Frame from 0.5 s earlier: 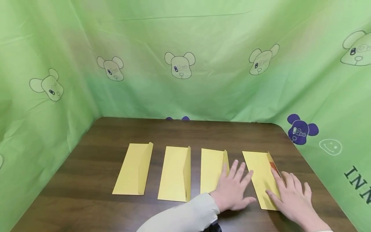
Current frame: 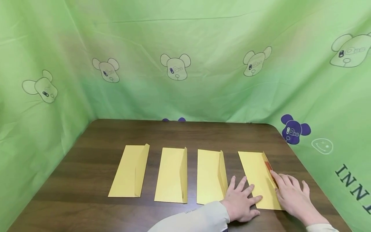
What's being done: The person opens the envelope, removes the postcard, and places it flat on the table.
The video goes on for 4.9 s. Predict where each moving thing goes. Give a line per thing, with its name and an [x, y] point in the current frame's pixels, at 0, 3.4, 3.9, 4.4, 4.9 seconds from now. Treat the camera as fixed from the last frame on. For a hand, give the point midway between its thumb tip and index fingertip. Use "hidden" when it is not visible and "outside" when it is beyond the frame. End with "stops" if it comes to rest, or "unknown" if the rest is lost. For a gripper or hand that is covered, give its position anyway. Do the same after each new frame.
red postcard with Chinese characters: [272, 177] hidden hidden [267, 144] [257, 134]

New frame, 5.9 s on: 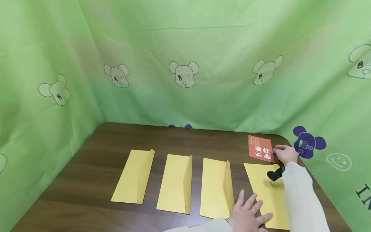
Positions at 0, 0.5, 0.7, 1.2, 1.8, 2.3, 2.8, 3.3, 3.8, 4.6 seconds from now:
left hand: [281, 223] [278, 212] [264, 198] [227, 181] [218, 199] [218, 202] stops
right hand: [284, 148] [286, 145] [285, 144] [275, 151] [242, 181] [234, 191] [247, 195] [242, 196] stops

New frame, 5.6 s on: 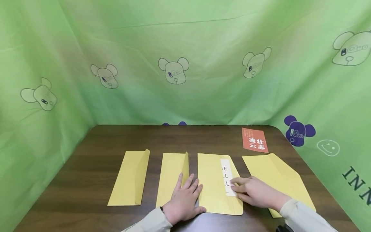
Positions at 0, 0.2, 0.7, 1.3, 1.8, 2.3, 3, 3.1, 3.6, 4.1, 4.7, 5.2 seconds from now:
white TIME WILL TELL postcard: [224, 177] [225, 177] [224, 178] [225, 177] [225, 178] [230, 175] [241, 171] [242, 168] [229, 145] [218, 139] [216, 139] [215, 140]
right hand: [242, 191] [243, 193] [242, 179] [240, 177] [237, 180] [251, 177] [264, 170] [264, 168] [251, 147] [238, 141] stops

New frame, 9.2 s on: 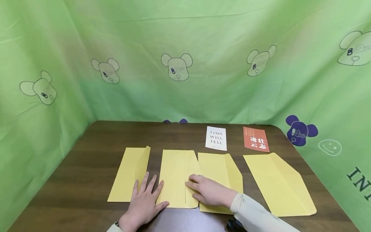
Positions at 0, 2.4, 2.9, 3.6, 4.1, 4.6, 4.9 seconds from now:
right hand: [199, 189] [199, 190] [200, 191] [197, 194] [197, 189] [198, 180] [199, 179]

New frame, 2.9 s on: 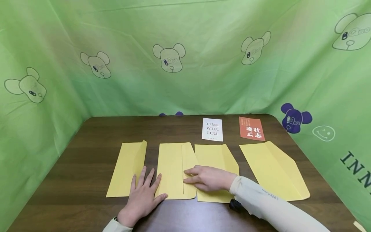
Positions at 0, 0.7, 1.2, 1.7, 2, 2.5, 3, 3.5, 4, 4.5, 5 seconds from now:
right hand: [198, 183] [195, 186] [195, 181] [196, 172] [196, 171] [197, 171] stops

